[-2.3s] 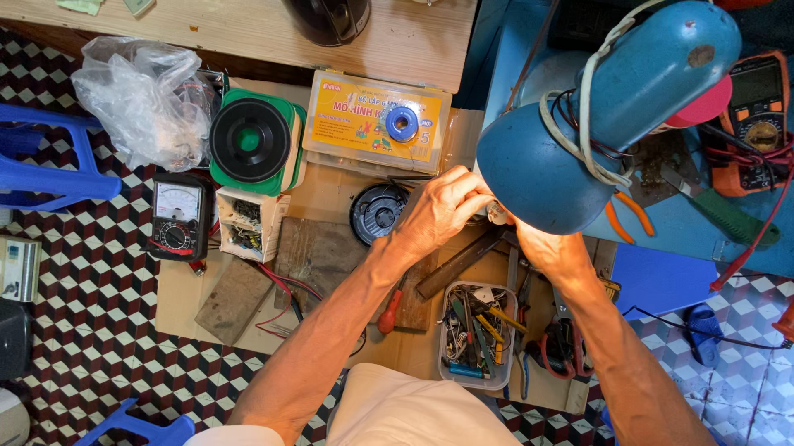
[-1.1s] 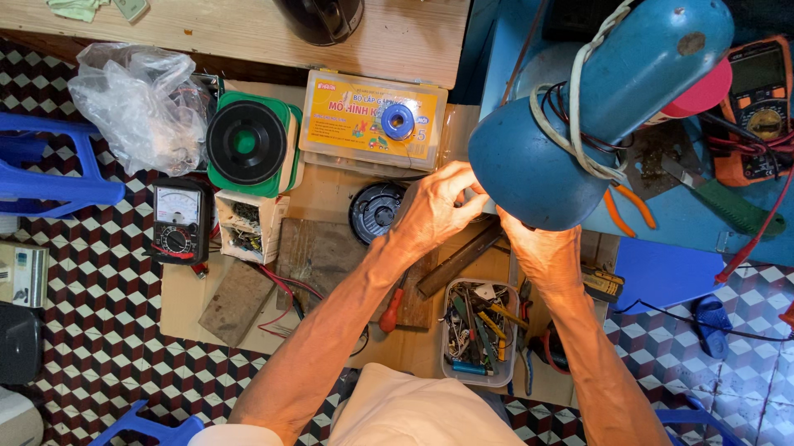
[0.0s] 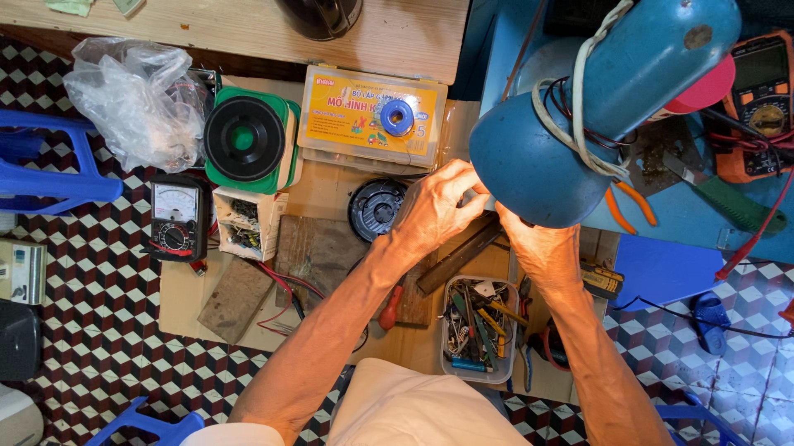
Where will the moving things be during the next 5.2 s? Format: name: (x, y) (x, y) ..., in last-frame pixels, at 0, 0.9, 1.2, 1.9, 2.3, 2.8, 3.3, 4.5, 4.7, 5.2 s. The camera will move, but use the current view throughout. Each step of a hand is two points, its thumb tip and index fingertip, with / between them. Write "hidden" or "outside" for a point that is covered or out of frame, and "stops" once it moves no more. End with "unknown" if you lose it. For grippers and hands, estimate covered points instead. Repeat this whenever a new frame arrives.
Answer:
right hand: (500, 199)/(507, 191) (496, 204)/(501, 191) (494, 204)/(501, 188) (493, 207)/(498, 193) (494, 204)/(499, 194) (494, 203)/(497, 196) (496, 199)/(506, 189) (490, 197)/(496, 178) (491, 197)/(495, 182) (496, 198)/(505, 182)

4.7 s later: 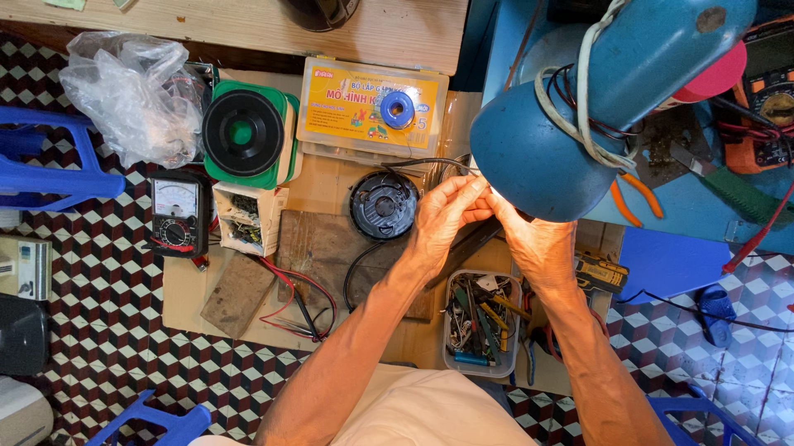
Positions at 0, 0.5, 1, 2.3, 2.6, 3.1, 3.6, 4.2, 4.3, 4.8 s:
small round white connector with black cord: hidden hidden hidden (493, 176) (494, 171) (480, 170) (460, 187) (478, 176) (482, 174) (498, 164)
left hand: (476, 183)/(486, 185) (475, 184)/(486, 184) (475, 184)/(487, 188) (487, 195)/(470, 158) (497, 190)/(472, 152) (496, 187)/(473, 151) (494, 187)/(468, 157) (499, 192)/(483, 166) (504, 184)/(482, 150) (499, 212)/(470, 173)
right hand: (492, 191)/(496, 176) (497, 192)/(507, 175) (496, 195)/(505, 179) (497, 194)/(505, 182) (508, 191)/(508, 180) (611, 396)/(578, 373) (769, 437)/(677, 409) outside outside outside

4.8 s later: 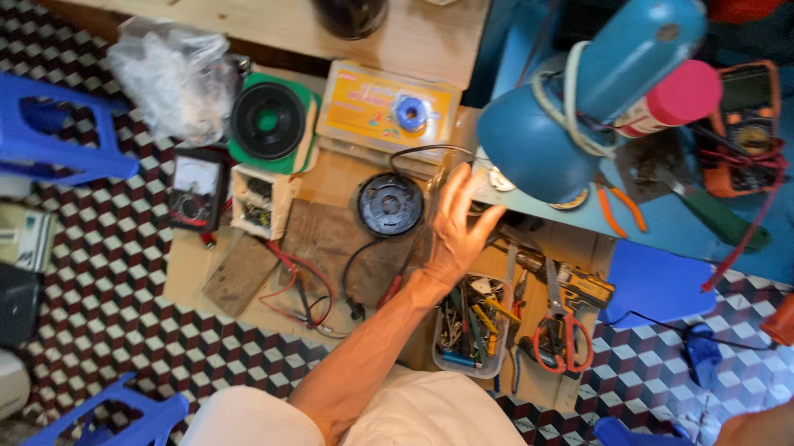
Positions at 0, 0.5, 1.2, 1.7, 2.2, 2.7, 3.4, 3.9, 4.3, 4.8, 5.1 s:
small round white connector with black cord: (499, 177) (499, 177) (499, 177) (499, 177) (496, 168) (495, 169) (489, 165) (487, 164) (486, 161) (482, 161) (478, 161)
blue solder spool: (411, 114) (411, 114) (408, 114) (405, 113) (396, 112) (396, 112) hidden hidden (394, 114) (385, 122) (385, 122)
left hand: (496, 212)/(474, 174) (349, 207)/(347, 203) (404, 136)/(404, 131) (402, 131)/(405, 119) (354, 154)/(346, 140) (372, 138)/(370, 133) (407, 129)/(403, 131) (417, 115)/(406, 127) (366, 94)/(390, 109) (367, 136)/(361, 141) (382, 148)/(380, 159)
right hand: (784, 356)/outside (607, 355)/(629, 345) (582, 379)/(592, 368) (526, 352)/(528, 339) (469, 174)/(474, 152) (471, 179)/(478, 166) (477, 172)/(478, 161) stops

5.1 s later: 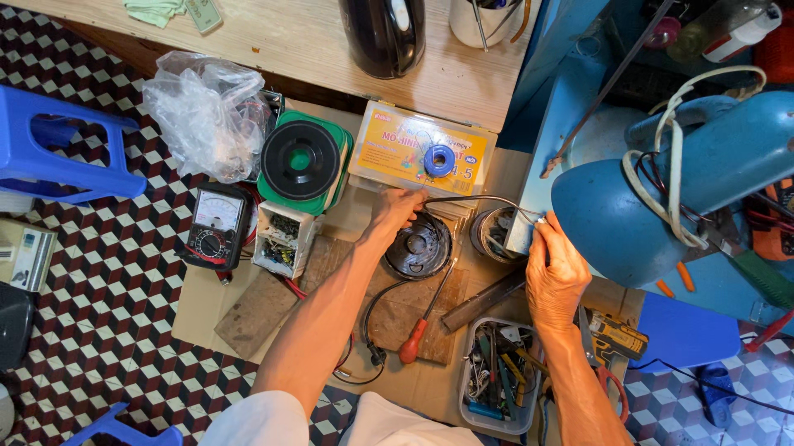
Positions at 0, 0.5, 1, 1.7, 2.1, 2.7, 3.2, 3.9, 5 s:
orange soldering gun: outside outside outside outside outside outside (713, 370) (612, 333) (623, 339)
small round white connector with black cord: (542, 222) (540, 222) (539, 231) (554, 253) stops
left hand: (426, 191)/(421, 199) (469, 196)/(491, 206) (519, 218)/(521, 227) (497, 232)/(500, 246) (519, 279)/(522, 269) (506, 263)/(500, 254) (499, 258)/(495, 252) (506, 259)/(502, 253) (505, 256)/(502, 250)
right hand: (539, 231)/(542, 222) (536, 233)/(540, 224) (539, 245)/(547, 228) (538, 268)/(521, 275) (555, 269)/(539, 271) outside (645, 347)/(661, 338) (572, 321)/(583, 320) (583, 325)/(591, 326)

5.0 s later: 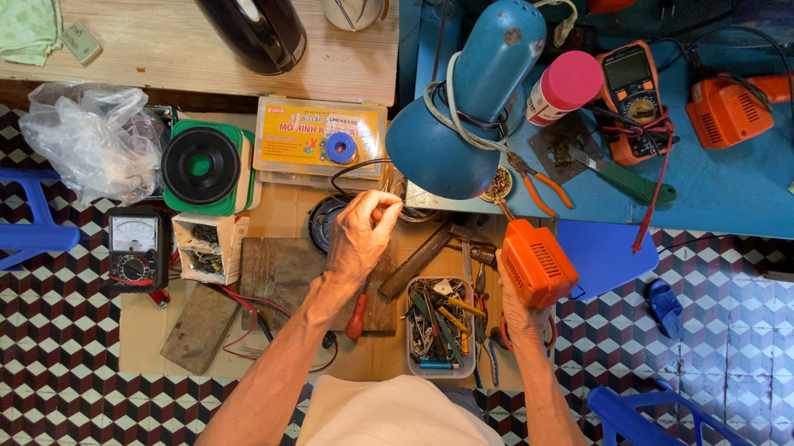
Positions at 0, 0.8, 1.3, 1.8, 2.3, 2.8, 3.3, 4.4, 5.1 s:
orange soldering gun: (535, 261) (533, 258) (540, 250) (538, 248) (513, 246) (492, 240) (485, 234) stops
left hand: (398, 207)/(394, 202) (401, 206)/(396, 205) (399, 206)/(395, 204) (408, 204)/(404, 201) (414, 199)/(408, 199) (404, 203)/(399, 196) (406, 200)/(404, 198) stops
right hand: (499, 258)/(509, 259) (499, 261)/(505, 261) (500, 247)/(511, 244) (498, 245)/(514, 240) (469, 250)/(477, 240) (451, 242)/(458, 235) stops

